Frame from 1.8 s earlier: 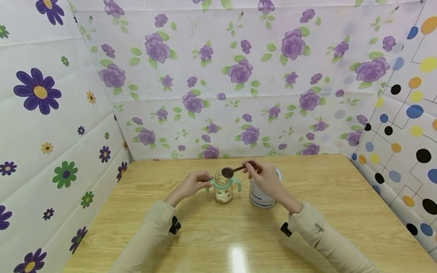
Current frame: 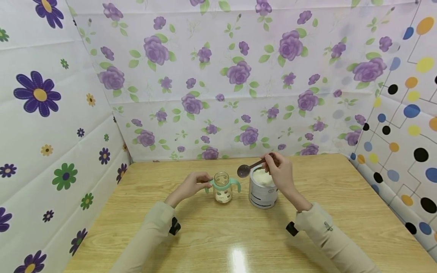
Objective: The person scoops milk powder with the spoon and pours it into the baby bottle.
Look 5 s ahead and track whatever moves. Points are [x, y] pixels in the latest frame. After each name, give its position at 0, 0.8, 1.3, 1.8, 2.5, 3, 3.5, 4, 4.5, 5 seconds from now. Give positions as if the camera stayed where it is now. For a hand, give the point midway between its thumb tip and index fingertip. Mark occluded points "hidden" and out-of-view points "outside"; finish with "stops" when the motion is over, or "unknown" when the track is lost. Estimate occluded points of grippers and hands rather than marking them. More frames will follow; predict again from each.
dark brown wooden spoon: [253, 166] [259, 168] [263, 166] [269, 166] [271, 169] [269, 172] [268, 171] [271, 170] stops
right hand: [260, 156] [265, 156] [269, 154] [274, 154] [271, 161] [268, 161] [271, 160] [277, 159] stops

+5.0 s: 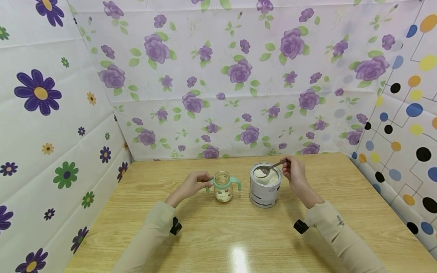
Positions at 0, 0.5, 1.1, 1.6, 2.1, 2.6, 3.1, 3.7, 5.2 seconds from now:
dark brown wooden spoon: [273, 166] [272, 164] [268, 162] [266, 162] [263, 161] [260, 161] [257, 162] [252, 163] [244, 166]
right hand: [279, 157] [279, 154] [277, 153] [274, 153] [270, 152] [268, 152] [265, 153] [261, 155] [252, 157]

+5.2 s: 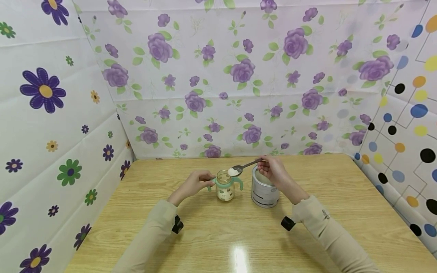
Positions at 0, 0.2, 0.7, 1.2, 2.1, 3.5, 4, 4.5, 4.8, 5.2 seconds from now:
dark brown wooden spoon: [246, 165] [245, 166] [244, 166] [241, 165] [239, 166] [233, 173] [231, 175] [232, 174] [235, 170] [237, 169]
right hand: [254, 157] [254, 157] [252, 157] [250, 157] [245, 156] [231, 172] [231, 178] [232, 175] [237, 168] [240, 167]

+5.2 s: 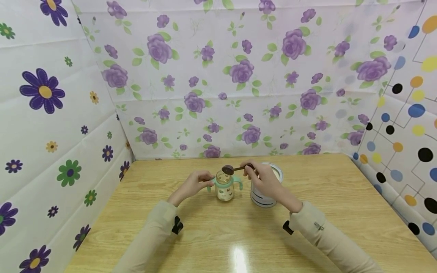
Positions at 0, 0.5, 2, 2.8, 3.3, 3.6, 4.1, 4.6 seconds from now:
dark brown wooden spoon: [236, 169] [241, 167] [255, 166] [259, 166] [264, 165] [268, 165] [274, 165] [278, 166]
right hand: [240, 166] [245, 163] [260, 160] [266, 160] [271, 158] [271, 159] [277, 158] [277, 159]

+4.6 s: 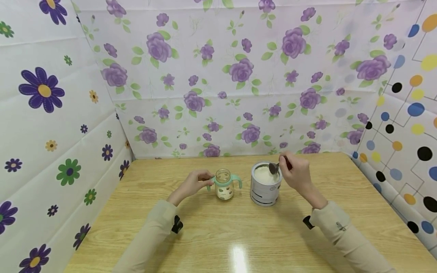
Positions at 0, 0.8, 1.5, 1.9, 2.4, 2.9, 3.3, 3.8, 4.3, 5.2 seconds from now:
dark brown wooden spoon: [278, 165] [277, 173] [279, 166] [279, 165] [272, 160] [268, 160] [267, 160] [263, 160] [260, 160] [251, 163]
right hand: [277, 158] [275, 164] [289, 160] [288, 160] [282, 157] [280, 153] [279, 153] [275, 153] [272, 153] [262, 155]

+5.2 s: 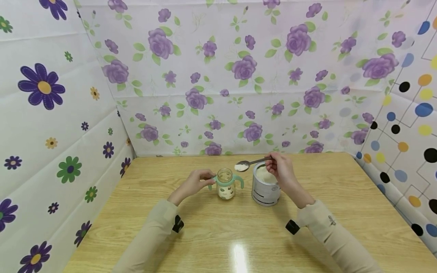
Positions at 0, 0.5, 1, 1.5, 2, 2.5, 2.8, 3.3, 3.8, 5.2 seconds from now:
dark brown wooden spoon: [253, 163] [247, 163] [242, 164] [237, 168] [234, 174] [233, 177] [234, 176] [235, 175] [239, 172] [250, 169]
right hand: [264, 154] [258, 155] [251, 156] [242, 162] [235, 175] [234, 180] [235, 179] [238, 177] [242, 173] [255, 166]

